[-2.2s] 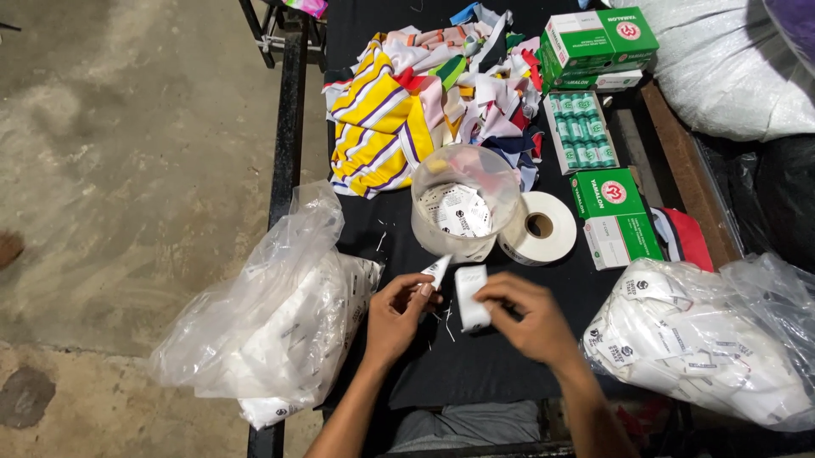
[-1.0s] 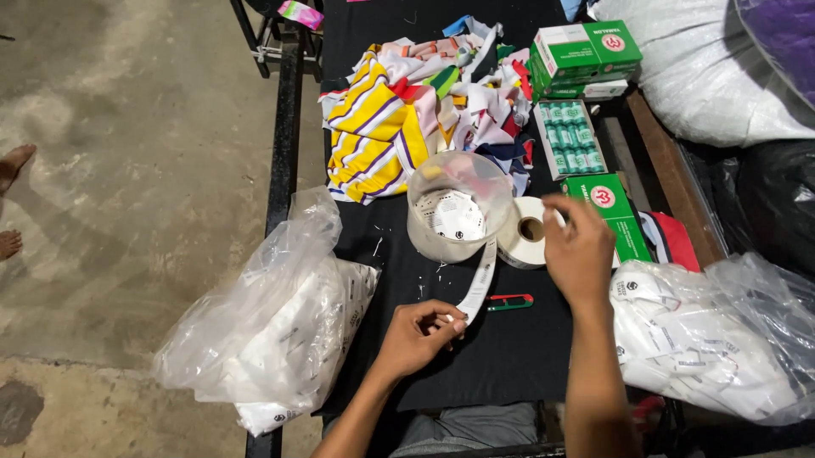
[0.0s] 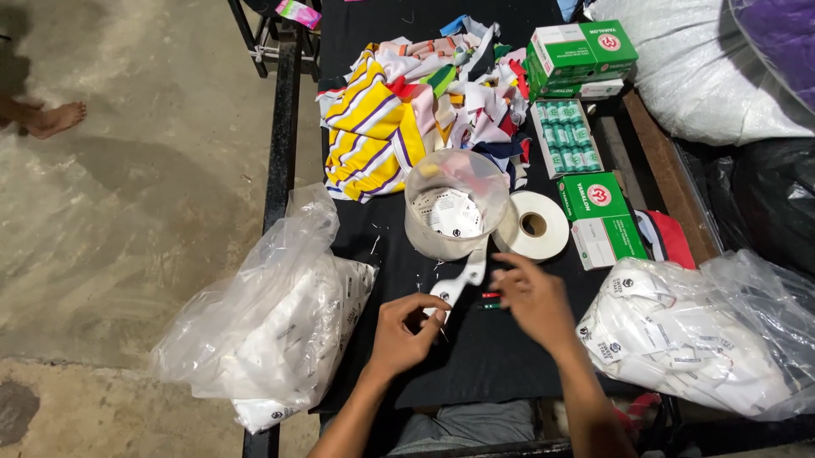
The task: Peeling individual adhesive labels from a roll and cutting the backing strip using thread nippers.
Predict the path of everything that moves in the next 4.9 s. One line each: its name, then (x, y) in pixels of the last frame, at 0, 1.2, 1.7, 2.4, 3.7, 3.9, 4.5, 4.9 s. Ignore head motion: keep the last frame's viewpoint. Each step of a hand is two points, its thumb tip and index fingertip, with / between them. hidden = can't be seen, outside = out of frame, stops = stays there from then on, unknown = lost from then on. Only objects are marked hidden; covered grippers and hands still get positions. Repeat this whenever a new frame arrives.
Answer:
red and green thread nippers: (493, 300) (493, 300) (493, 300) (519, 290) (475, 308) stops
left hand: (442, 311)/(448, 312) (460, 307)/(459, 287) (448, 323)/(455, 311) (452, 326)/(458, 309) (452, 319)/(455, 307) (453, 319)/(456, 310) (457, 326)/(459, 309) (459, 328)/(462, 312)
right hand: (498, 275)/(493, 258) (465, 315)/(472, 301) (517, 270)/(530, 250) (505, 307)/(504, 287) (473, 327)/(463, 323) stops

